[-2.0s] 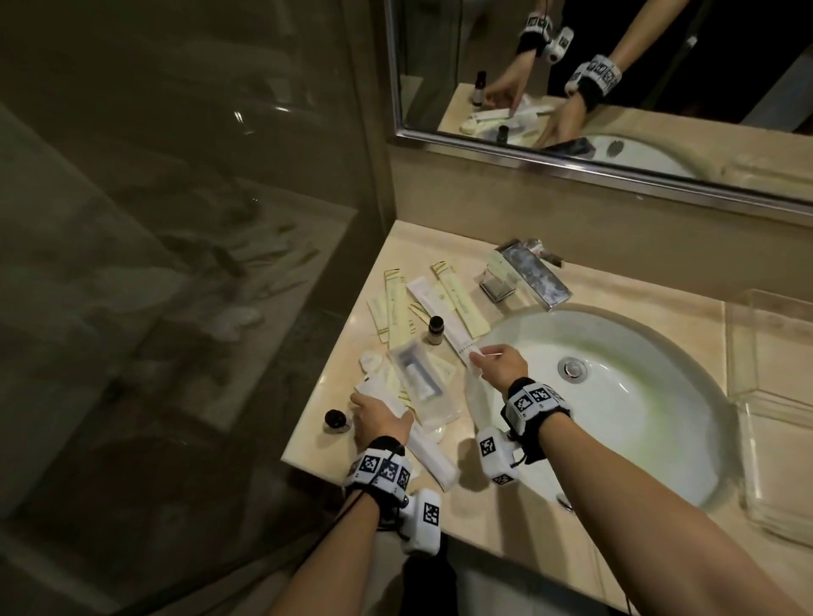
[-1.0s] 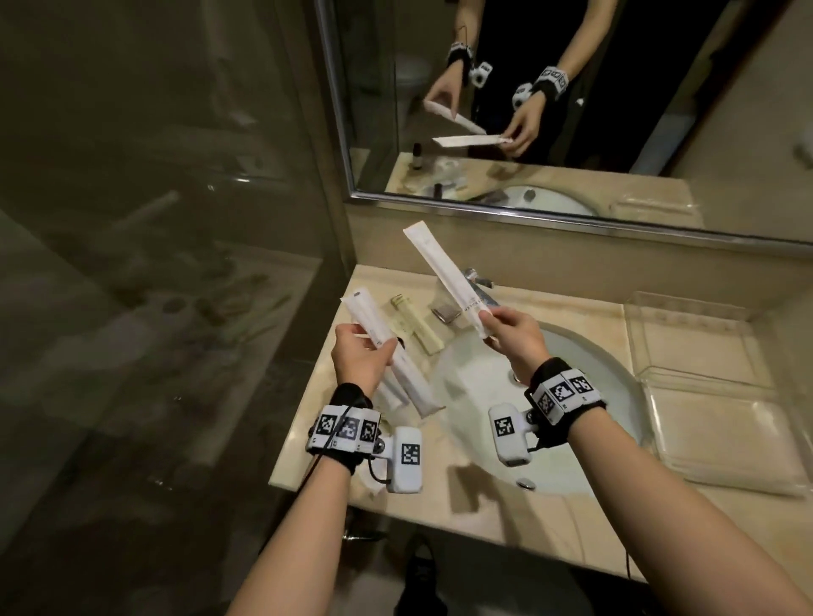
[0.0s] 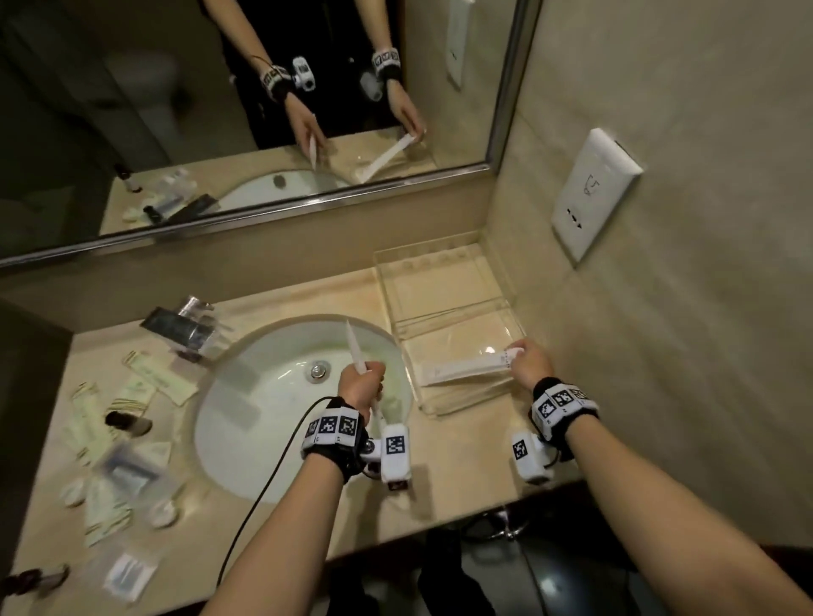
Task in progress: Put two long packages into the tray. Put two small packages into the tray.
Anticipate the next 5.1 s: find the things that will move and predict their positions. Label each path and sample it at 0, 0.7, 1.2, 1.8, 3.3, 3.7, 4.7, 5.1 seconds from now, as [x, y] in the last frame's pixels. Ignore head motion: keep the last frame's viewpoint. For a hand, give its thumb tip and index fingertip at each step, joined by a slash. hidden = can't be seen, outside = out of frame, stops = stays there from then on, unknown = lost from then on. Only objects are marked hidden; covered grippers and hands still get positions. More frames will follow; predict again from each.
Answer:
long white package: [362, 368] [391, 363] [380, 353] [446, 358] [469, 377] stops
left hand: [381, 369]/[382, 373] [414, 378]/[403, 366] [372, 320]/[395, 332] [425, 352]/[412, 346] [316, 396]/[317, 395] [199, 491]/[200, 492] [109, 581]/[70, 609] [125, 571]/[92, 599]
right hand: [522, 358]/[505, 353] [470, 368]/[463, 363] [462, 353]/[457, 355] [489, 355]/[487, 353] [360, 349]/[361, 349] [236, 425]/[237, 426] [131, 512]/[161, 472] [136, 489]/[151, 478]

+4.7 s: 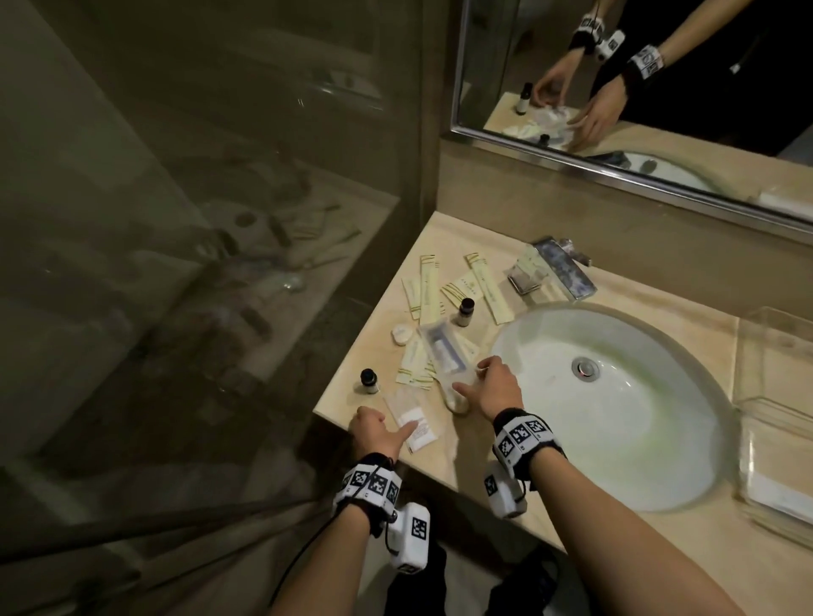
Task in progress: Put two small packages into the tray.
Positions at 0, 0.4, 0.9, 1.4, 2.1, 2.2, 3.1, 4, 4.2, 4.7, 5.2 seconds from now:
clear razor package: [447, 354] [446, 355] [474, 334] [733, 407] [812, 472] [800, 472] [789, 472] [775, 468] stops
small cotton swab package: [414, 425] [411, 419] [427, 393] [624, 400] [749, 421] [742, 420] [762, 416] outside outside [811, 480] outside
left hand: [419, 424]/[385, 420] [424, 425]/[390, 422] [437, 396]/[424, 396] [649, 410]/[626, 405] [774, 440]/[752, 428] [769, 431]/[747, 420] [780, 412]/[770, 415] [812, 450]/outside [807, 462]/outside [806, 475]/outside outside
right hand: [452, 386]/[478, 371] [461, 372]/[466, 369] [507, 351]/[504, 351] [791, 422]/[780, 429] outside outside outside outside outside outside outside

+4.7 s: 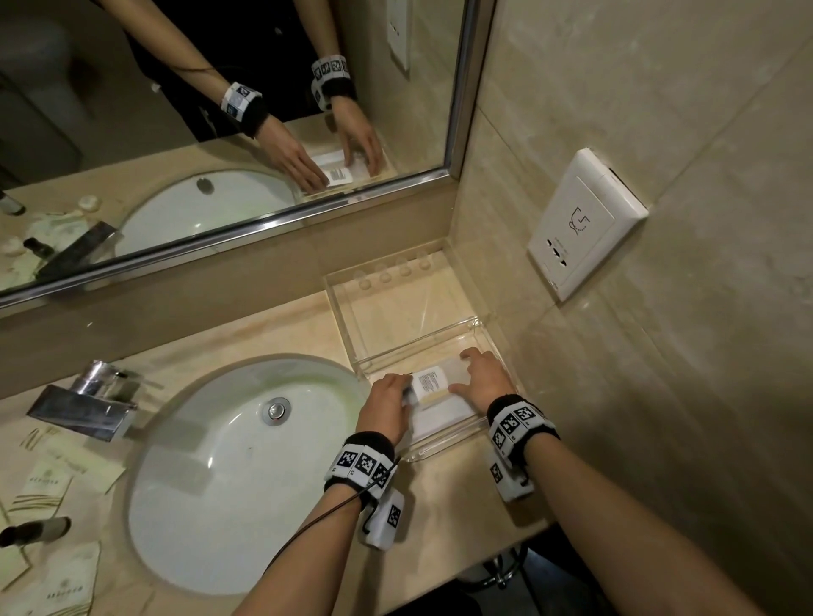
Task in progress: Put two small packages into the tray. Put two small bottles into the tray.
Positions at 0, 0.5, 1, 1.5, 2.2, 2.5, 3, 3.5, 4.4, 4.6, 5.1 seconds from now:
small dark bottle: [36, 531] [36, 531] [36, 531] [36, 531] [22, 530] [13, 531] [27, 470] [368, 369] [478, 358] stops
small dark bottle: outside outside outside outside outside outside outside [335, 384] [404, 379] [403, 374] [421, 365]
left hand: [406, 402]/[413, 378] [408, 402]/[416, 381] [304, 443]/[314, 435] outside outside outside outside [336, 395]/[327, 370] [409, 385]/[399, 368] [407, 381]/[399, 365] [416, 373]/[415, 357]
right hand: [450, 388]/[463, 358] [455, 387]/[468, 356] [355, 394]/[357, 381] [127, 534]/[125, 524] outside/[4, 526] outside/[7, 526] [39, 468]/[16, 451] [368, 384]/[368, 350] [476, 366]/[486, 360] [476, 367]/[488, 354] [478, 360]/[485, 358]

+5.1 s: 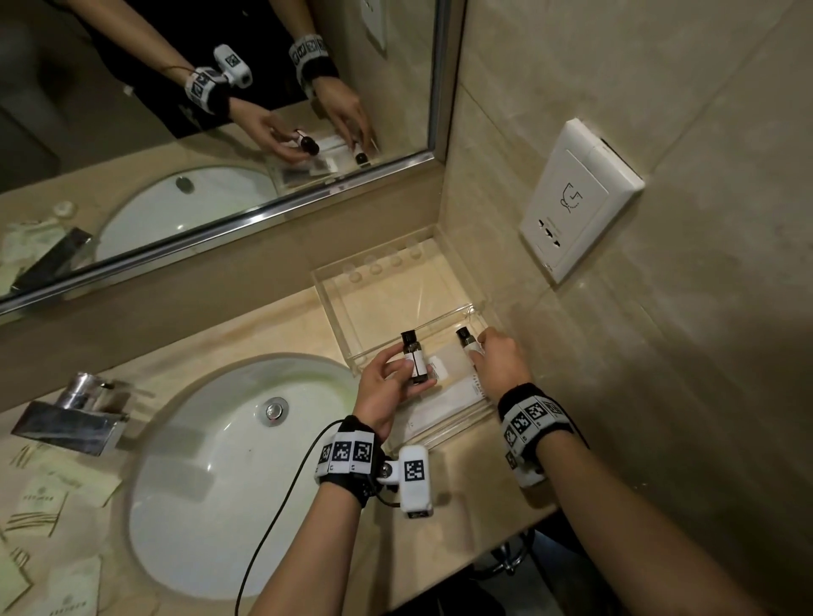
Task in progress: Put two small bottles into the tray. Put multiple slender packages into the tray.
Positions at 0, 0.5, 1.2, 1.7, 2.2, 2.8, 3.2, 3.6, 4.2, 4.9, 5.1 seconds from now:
small dark bottle: [415, 357] [449, 348] [473, 339] [468, 344] stops
left hand: [411, 365]/[410, 349] [439, 354]/[441, 347] [464, 371]/[475, 341] [458, 369]/[470, 337] [456, 365]/[468, 342] [452, 369]/[466, 342] [442, 365]/[456, 343] [374, 387]/[381, 378] [161, 567]/[170, 551] outside outside
right hand: [475, 348]/[482, 345] [449, 357]/[452, 344] [484, 355]/[491, 330] [493, 371]/[493, 334] [500, 379]/[490, 346] [481, 359]/[470, 327] [499, 357]/[483, 318] [453, 364]/[438, 354] [226, 479]/[213, 481] [63, 517]/[76, 487] [59, 507]/[79, 473]

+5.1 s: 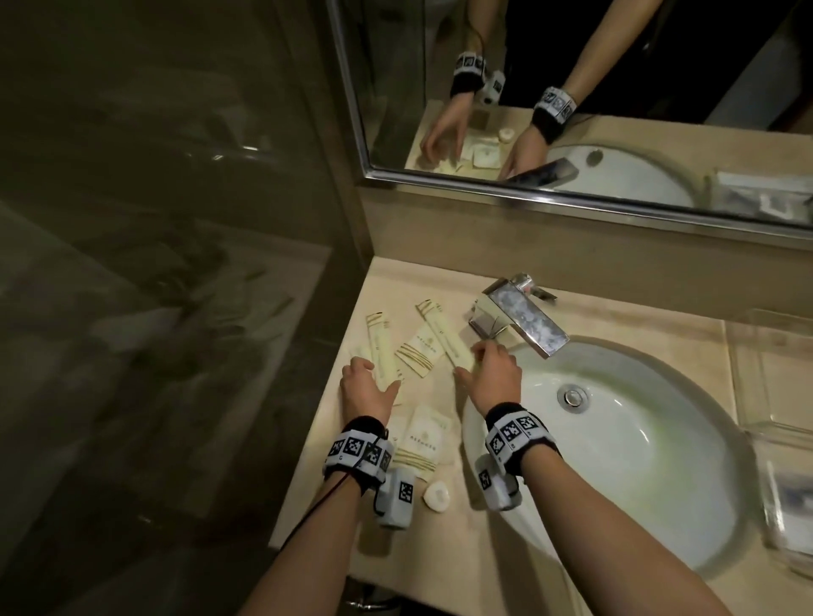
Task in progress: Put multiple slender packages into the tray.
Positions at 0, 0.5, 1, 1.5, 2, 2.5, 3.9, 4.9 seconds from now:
slender cream package: [445, 334] [447, 333] [519, 290] outside outside outside outside outside
slender cream package: [381, 349] [391, 341] [419, 304] [632, 341] [736, 379] [750, 370] [719, 390] [764, 412]
left hand: [399, 385]/[375, 369] [389, 374]/[379, 371] [442, 343]/[429, 326] [707, 402]/[699, 382] outside outside [806, 431]/[800, 421] outside
right hand: [457, 368]/[475, 351] [457, 363]/[466, 353] [560, 316]/[566, 315] outside outside outside outside outside

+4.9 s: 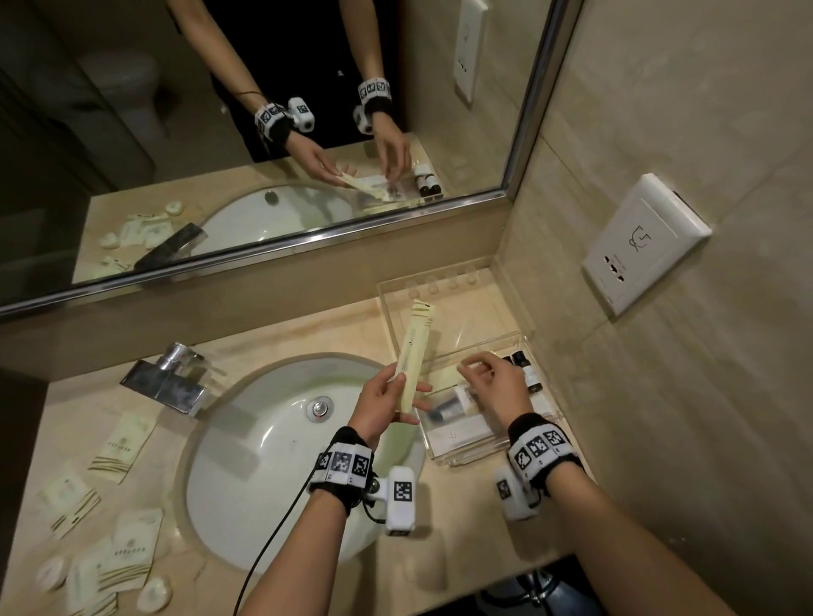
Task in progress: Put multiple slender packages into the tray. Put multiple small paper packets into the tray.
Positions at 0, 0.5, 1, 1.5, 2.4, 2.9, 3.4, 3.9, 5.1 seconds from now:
slender cream package: [413, 354] [440, 362] [485, 354] [456, 372] [453, 374] [474, 358] stops
small striped paper packet: [131, 549] [131, 549] [131, 549] [131, 549] [131, 549] [131, 549] [131, 549] [131, 549] [282, 420]
small striped paper packet: [88, 584] [88, 584] [88, 584] [88, 584] [88, 584] [88, 584] [88, 584] [88, 584] [208, 451]
left hand: [404, 374]/[415, 363] [425, 397]/[431, 370] [408, 384]/[402, 371] [418, 391]/[429, 383] [424, 392]/[428, 387] [354, 410]/[362, 409] [153, 541]/[165, 528] outside [191, 472]/[194, 457]
right hand: [458, 368]/[464, 364] [464, 357]/[466, 355] [522, 347]/[535, 337] [491, 364]/[504, 351] [488, 374]/[488, 365] [421, 377]/[418, 371] [239, 470]/[231, 470] [123, 565]/[138, 524] [281, 417]/[292, 406]

